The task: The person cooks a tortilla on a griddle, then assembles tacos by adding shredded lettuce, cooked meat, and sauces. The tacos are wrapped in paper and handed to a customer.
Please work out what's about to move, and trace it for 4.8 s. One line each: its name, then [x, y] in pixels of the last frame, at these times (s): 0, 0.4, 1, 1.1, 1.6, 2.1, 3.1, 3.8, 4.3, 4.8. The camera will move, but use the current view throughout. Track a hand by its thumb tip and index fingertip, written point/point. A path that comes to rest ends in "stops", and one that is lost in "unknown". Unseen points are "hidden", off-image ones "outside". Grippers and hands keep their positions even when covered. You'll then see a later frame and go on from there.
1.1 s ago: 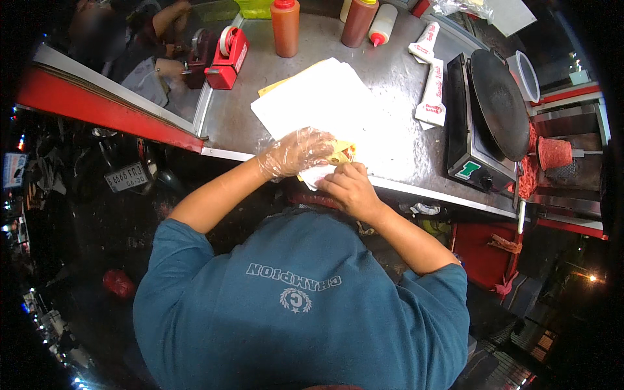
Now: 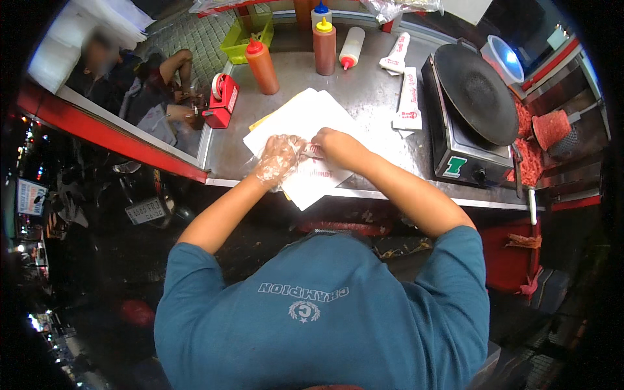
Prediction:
tortilla roll in white printed paper: [309, 151] [302, 151] [304, 164] [306, 156] [311, 131] [303, 124] [308, 150] [326, 126] [320, 131] [329, 129]
left hand: [305, 158]/[302, 146] [267, 161]/[273, 163] [295, 172]/[298, 163] [295, 159]/[298, 154] [299, 134]/[294, 129] [304, 141]/[304, 124] [305, 150]/[304, 141] [330, 122]/[321, 110] [317, 156]/[316, 153] [321, 160]/[319, 149]
right hand: [319, 155]/[319, 149] [321, 162]/[315, 152] [320, 172]/[319, 156] [321, 166]/[321, 151] [324, 121]/[326, 117] [306, 113]/[302, 104] [319, 142]/[330, 155] [328, 121]/[334, 107] [343, 145]/[351, 136] [210, 111]/[213, 114]

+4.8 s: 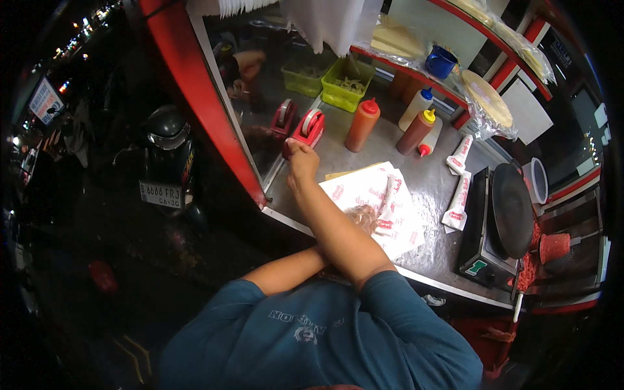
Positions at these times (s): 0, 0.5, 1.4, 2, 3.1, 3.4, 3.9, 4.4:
translucent white plastic bag: hidden hidden hidden hidden [332, 146] [380, 265] [393, 228] [326, 219]
left hand: [369, 226]/[368, 215] [373, 223]/[369, 217] [293, 274]/[310, 259] [230, 282]/[248, 264] [341, 211]/[355, 184] [354, 279]/[346, 262] [359, 225]/[353, 202] [281, 230]/[271, 211]
right hand: [287, 138]/[287, 141] [380, 205]/[383, 202] [351, 265]/[354, 258] [392, 12]/outside [350, 216]/[355, 212] [417, 245]/[415, 240] [432, 202]/[437, 206] [353, 278]/[360, 272]

